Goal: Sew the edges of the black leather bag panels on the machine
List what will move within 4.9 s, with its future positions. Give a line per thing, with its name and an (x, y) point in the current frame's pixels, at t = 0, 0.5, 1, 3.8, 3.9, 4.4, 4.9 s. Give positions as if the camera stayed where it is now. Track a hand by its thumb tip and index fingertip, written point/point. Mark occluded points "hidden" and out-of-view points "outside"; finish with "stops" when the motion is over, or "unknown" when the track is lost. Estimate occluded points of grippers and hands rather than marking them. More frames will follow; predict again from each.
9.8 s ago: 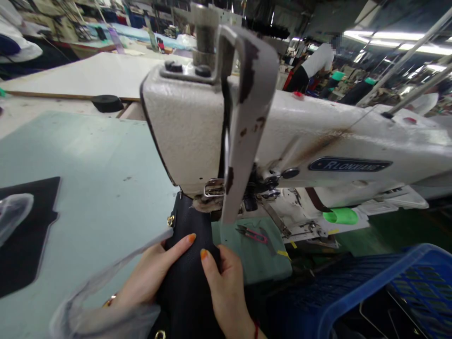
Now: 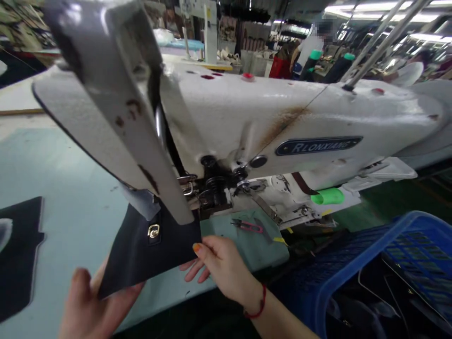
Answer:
black leather bag panel with plastic-wrapped handle: (155, 235) (175, 228) (175, 229) (149, 242) (149, 242) (147, 240) (134, 259)
left hand: (97, 248)/(139, 231) (189, 247)/(190, 250) (186, 245)/(194, 257) (212, 254)/(219, 246) (189, 301)/(197, 287) (171, 246)/(181, 200) (183, 247)/(176, 210)
right hand: (192, 243)/(194, 259) (200, 249)/(194, 265) (195, 246)/(200, 267) (214, 230)/(207, 237) (213, 223)/(206, 231) (191, 218)/(199, 238) (194, 214)/(204, 232)

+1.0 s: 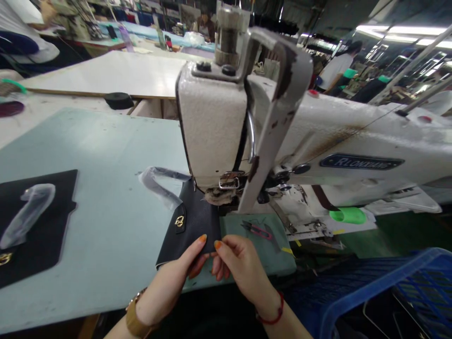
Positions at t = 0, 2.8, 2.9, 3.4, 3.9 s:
black leather bag panel with plastic-wrapped handle: (192, 221) (168, 229) (168, 229) (167, 227) (156, 242)
left hand: (202, 238)/(205, 252) (225, 251)/(230, 245) (200, 292)/(206, 281) (188, 237)/(201, 195) (199, 239)/(196, 203)
right hand: (214, 240)/(214, 261) (228, 229)/(219, 235) (229, 222)/(220, 229) (210, 213)/(214, 234) (214, 210)/(220, 229)

